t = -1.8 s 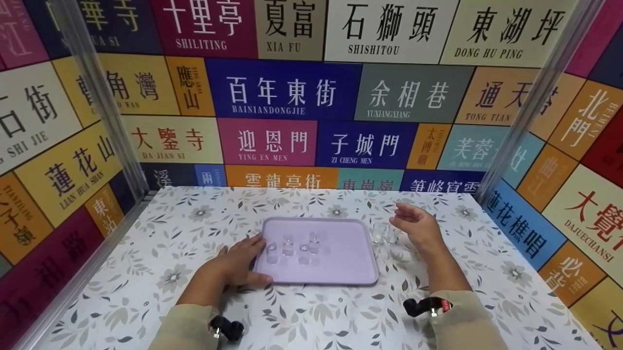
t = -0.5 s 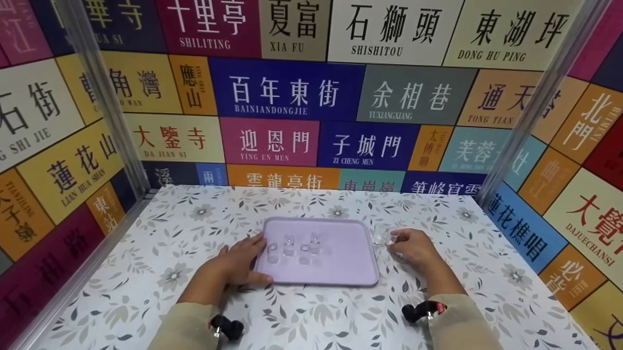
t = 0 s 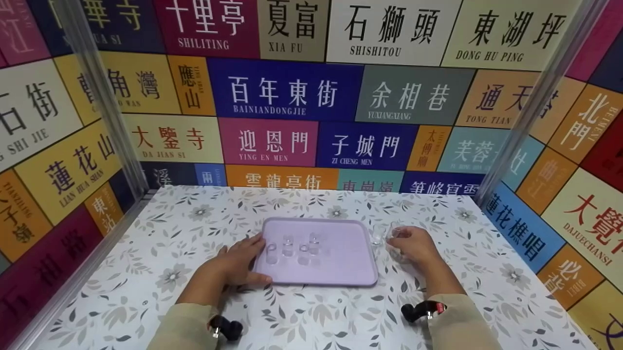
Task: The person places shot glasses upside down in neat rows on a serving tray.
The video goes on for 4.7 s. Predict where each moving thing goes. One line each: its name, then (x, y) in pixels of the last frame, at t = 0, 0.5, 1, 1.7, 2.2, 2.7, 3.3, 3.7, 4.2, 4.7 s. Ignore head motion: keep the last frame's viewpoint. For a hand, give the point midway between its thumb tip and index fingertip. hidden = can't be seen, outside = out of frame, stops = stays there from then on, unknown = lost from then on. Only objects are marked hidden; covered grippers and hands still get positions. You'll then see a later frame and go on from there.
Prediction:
clear shot glass: (392, 236) (389, 227) (383, 214) (358, 215) (349, 225) (337, 236) (331, 253) stops
right hand: (395, 231) (393, 216) (390, 209) (369, 208) (354, 214) (339, 226) (335, 243) (338, 235) (360, 217) (385, 210)

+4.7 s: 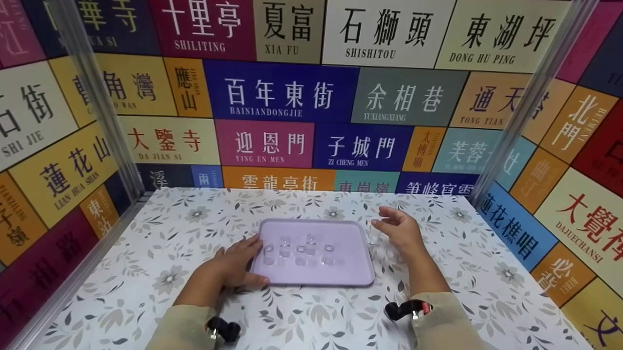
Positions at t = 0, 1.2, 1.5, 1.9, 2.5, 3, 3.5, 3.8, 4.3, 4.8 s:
clear shot glass: (376, 241) (375, 241) (376, 234) (378, 228) (374, 223) (363, 224) (353, 230) (346, 236) (341, 242) (340, 244)
right hand: (381, 211) (377, 231) (379, 227) (382, 220) (379, 213) (367, 214) (357, 220) (350, 226) stops

